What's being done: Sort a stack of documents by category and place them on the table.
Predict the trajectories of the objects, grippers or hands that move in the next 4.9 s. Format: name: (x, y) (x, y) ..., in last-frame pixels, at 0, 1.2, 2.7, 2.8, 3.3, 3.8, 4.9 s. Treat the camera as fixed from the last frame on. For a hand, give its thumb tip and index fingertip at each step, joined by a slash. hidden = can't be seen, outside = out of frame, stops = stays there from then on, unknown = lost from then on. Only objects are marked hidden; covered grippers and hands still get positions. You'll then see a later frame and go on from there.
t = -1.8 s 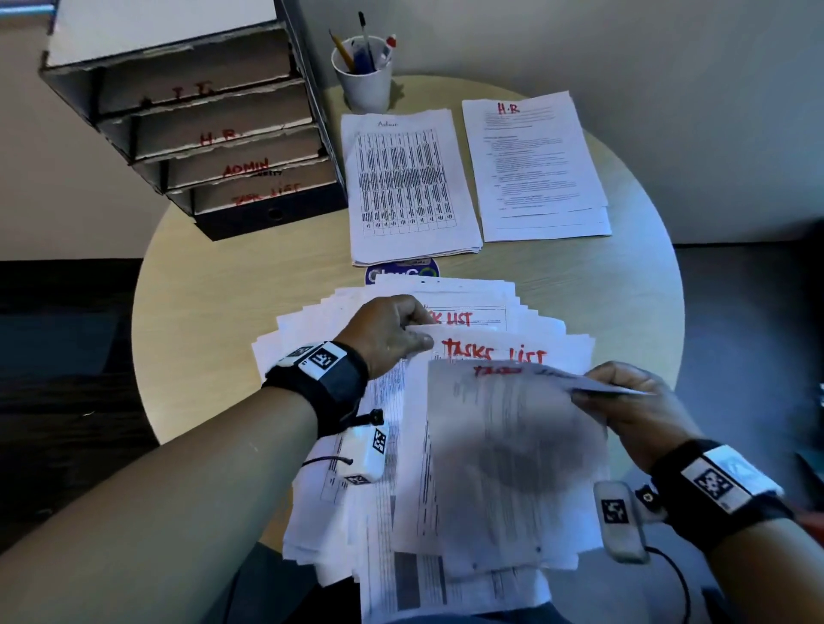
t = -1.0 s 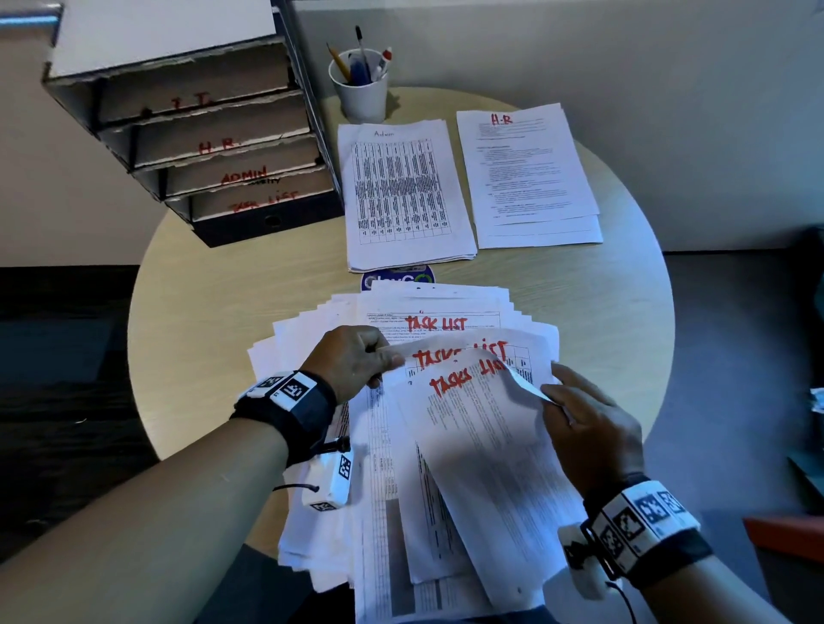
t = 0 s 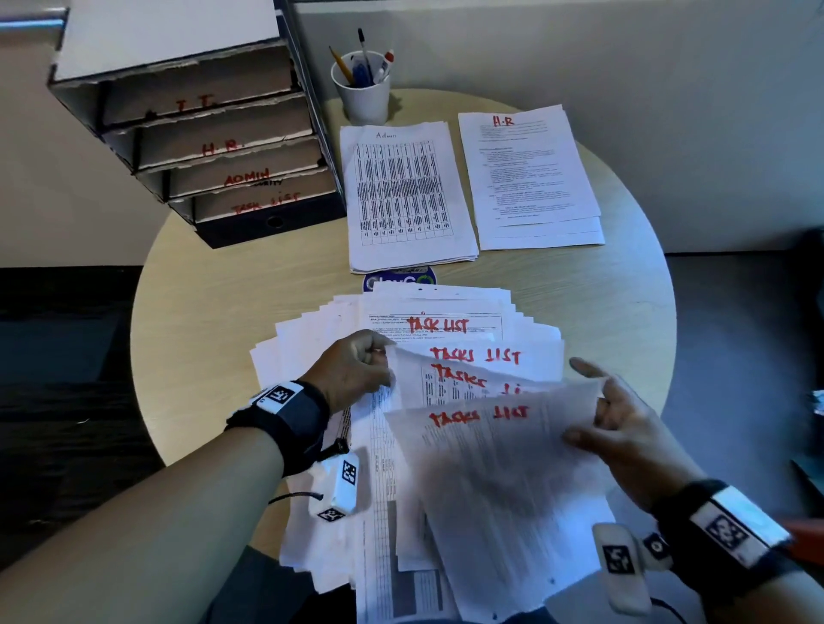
stack of Task List sheets: (496, 489) (495, 506) (472, 477) (465, 467) (477, 482) (488, 492) (494, 479)
left hand: (386, 378)/(392, 360) (388, 373)/(392, 377) (376, 337)/(345, 355) (380, 337)/(341, 354) (354, 332)/(354, 341) (372, 400)/(389, 368) (379, 332)/(383, 315)
right hand: (566, 433)/(566, 374) (538, 455)/(536, 419) (517, 410)/(521, 405) (515, 392)/(515, 386) (539, 415)/(541, 377) (550, 416)/(545, 400) (537, 418)/(535, 400)

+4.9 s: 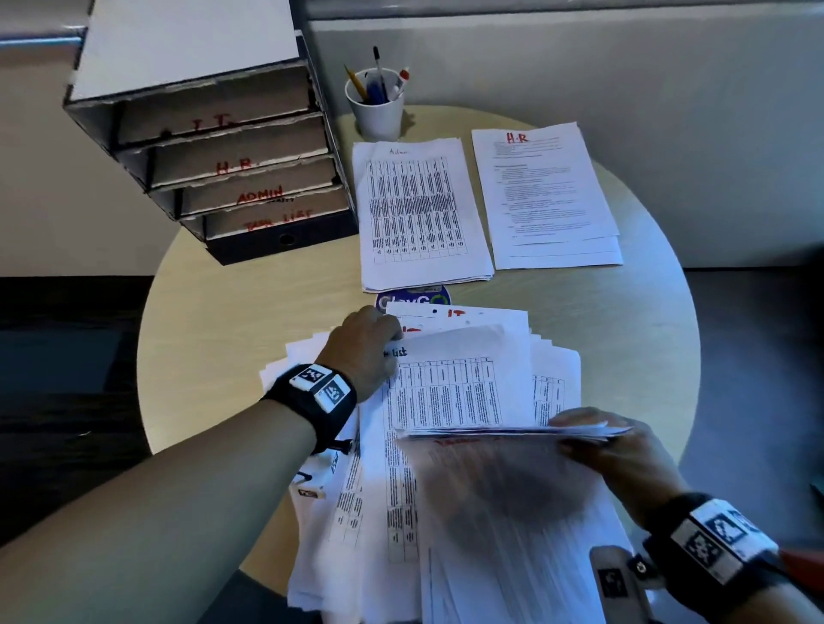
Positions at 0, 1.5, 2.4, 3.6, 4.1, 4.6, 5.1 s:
stack of Task List sheets: (515, 515) (492, 499) (498, 504) (503, 493) (471, 405) (457, 422) (404, 227)
left hand: (393, 355)/(397, 337) (357, 365)/(384, 344) (383, 344)/(378, 351) (369, 367)/(379, 353) (410, 419)/(411, 396) (418, 338)/(422, 329) (326, 302)/(328, 279)
right hand: (560, 450)/(558, 431) (542, 428)/(557, 363) (533, 442)/(526, 428) (557, 423)/(560, 396) (539, 363)/(553, 339) (487, 346)/(484, 342) (500, 304)/(538, 250)

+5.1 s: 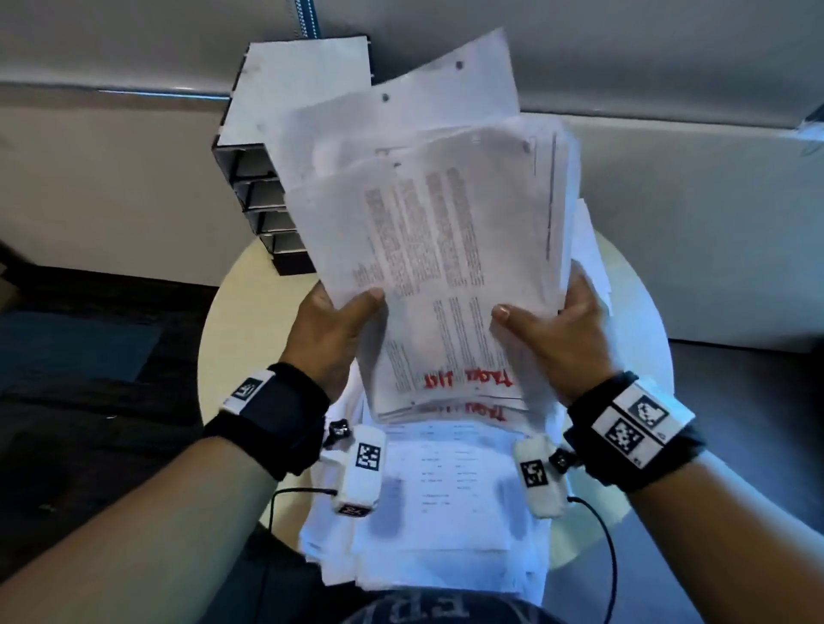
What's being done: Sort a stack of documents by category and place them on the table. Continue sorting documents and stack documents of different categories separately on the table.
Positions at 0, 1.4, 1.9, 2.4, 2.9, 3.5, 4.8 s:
stack of Task List sheets: (438, 251) (446, 288) (432, 344) (367, 393) (226, 366) (227, 343) (257, 349)
left hand: (377, 295)/(379, 282) (388, 316)/(376, 291) (392, 361)/(384, 342) (281, 373)/(291, 315) (169, 413)/(170, 392) (221, 397)/(219, 423) (399, 427)/(388, 397)
right hand: (495, 309)/(525, 276) (486, 325)/(496, 324) (453, 405)/(463, 394) (444, 366)/(438, 371) (341, 298)/(335, 265) (441, 453)/(435, 424) (542, 433)/(552, 413)

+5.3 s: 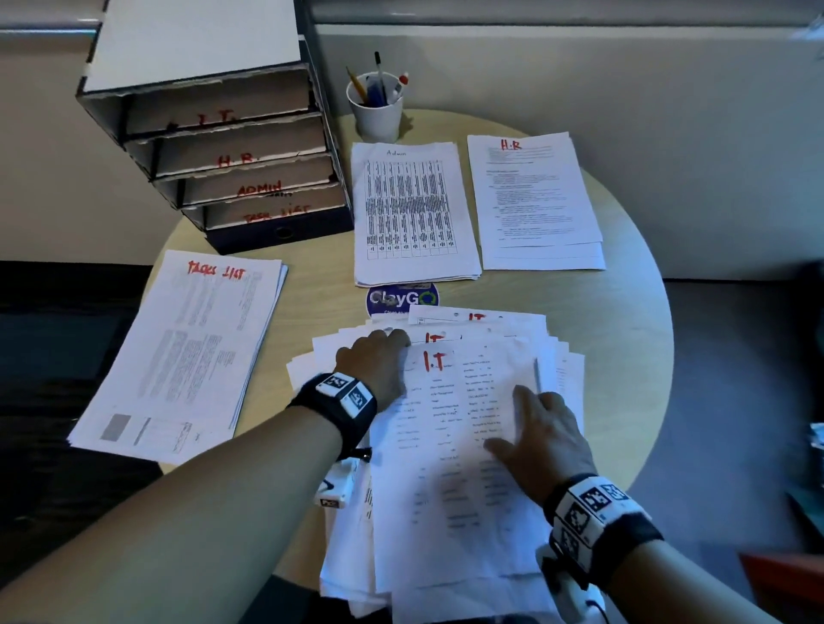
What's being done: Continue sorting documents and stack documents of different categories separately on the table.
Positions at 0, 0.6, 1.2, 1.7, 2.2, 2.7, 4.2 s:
stack of IT sheets: (457, 457) (474, 480) (480, 492) (479, 485) (476, 487) (485, 502) (470, 454)
left hand: (403, 384)/(406, 346) (395, 353)/(403, 351) (388, 365)/(392, 357) (383, 369)/(386, 370) (372, 400)/(397, 402) (407, 433)/(410, 426) (385, 343)/(384, 355)
right hand: (488, 438)/(516, 398) (530, 426)/(528, 424) (549, 450)/(537, 440) (515, 421)/(510, 414) (527, 418)/(517, 412) (534, 426)/(542, 377) (519, 398)/(524, 388)

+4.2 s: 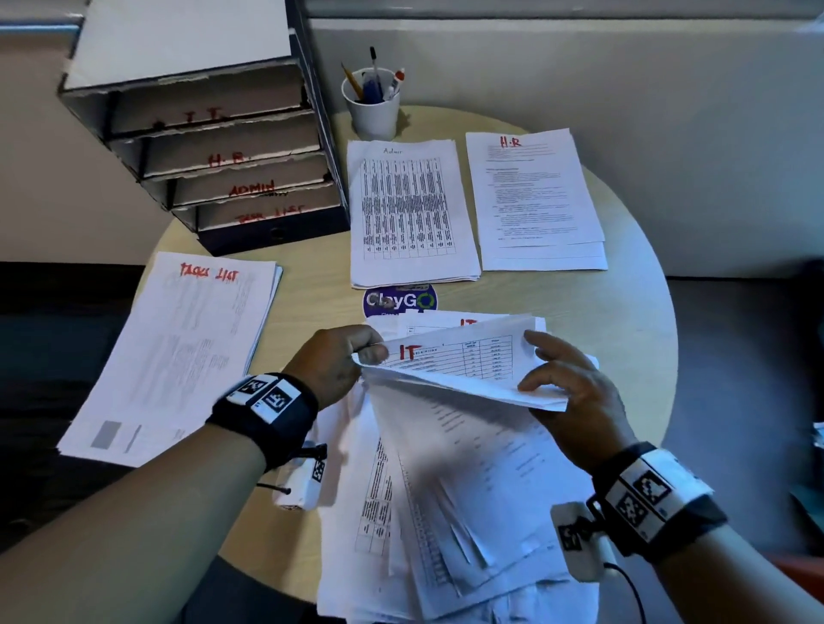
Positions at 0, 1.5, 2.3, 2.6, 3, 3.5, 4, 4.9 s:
stack of IT sheets: (470, 463) (504, 504) (517, 517) (500, 515) (483, 503) (479, 490) (494, 502) (499, 500)
left hand: (382, 347)/(380, 360) (401, 358)/(409, 349) (420, 334)/(424, 323) (392, 332)/(386, 332) (377, 331)/(375, 329) (370, 329)/(386, 338) (364, 342)/(363, 337) (418, 412)/(416, 432)
right hand: (520, 404)/(525, 394) (560, 441)/(563, 427) (573, 479)/(570, 464) (554, 460)/(551, 445) (521, 429)/(527, 424) (517, 418)/(527, 416) (536, 441)/(540, 438) (539, 434)/(528, 395)

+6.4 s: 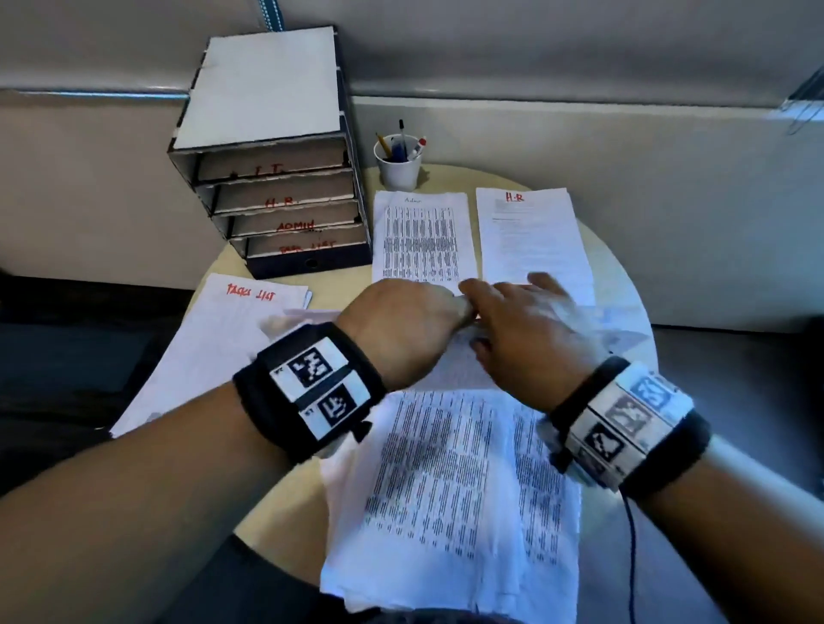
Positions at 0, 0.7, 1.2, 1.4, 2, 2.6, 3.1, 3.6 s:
stack of IT sheets: (457, 350) (440, 153) (426, 313) (413, 347) (421, 336) (549, 411) (688, 424) (598, 437)
fanned pile of unsorted papers: (451, 470) (451, 470) (451, 470) (451, 470) (451, 470) (451, 470) (453, 448) (411, 437)
left hand: (446, 314)/(463, 315) (363, 250)/(358, 221) (361, 353)/(358, 315) (344, 369)/(341, 333) (365, 363)/(367, 350) (522, 362)/(537, 346) (561, 560)/(589, 534) (486, 543)/(503, 518)
right hand: (473, 333)/(465, 299) (496, 268)/(505, 265) (460, 353)/(469, 350) (465, 366)/(476, 347) (465, 367)/(475, 354) (595, 392)/(619, 397) (753, 462)/(761, 466) (664, 464)/(660, 459)

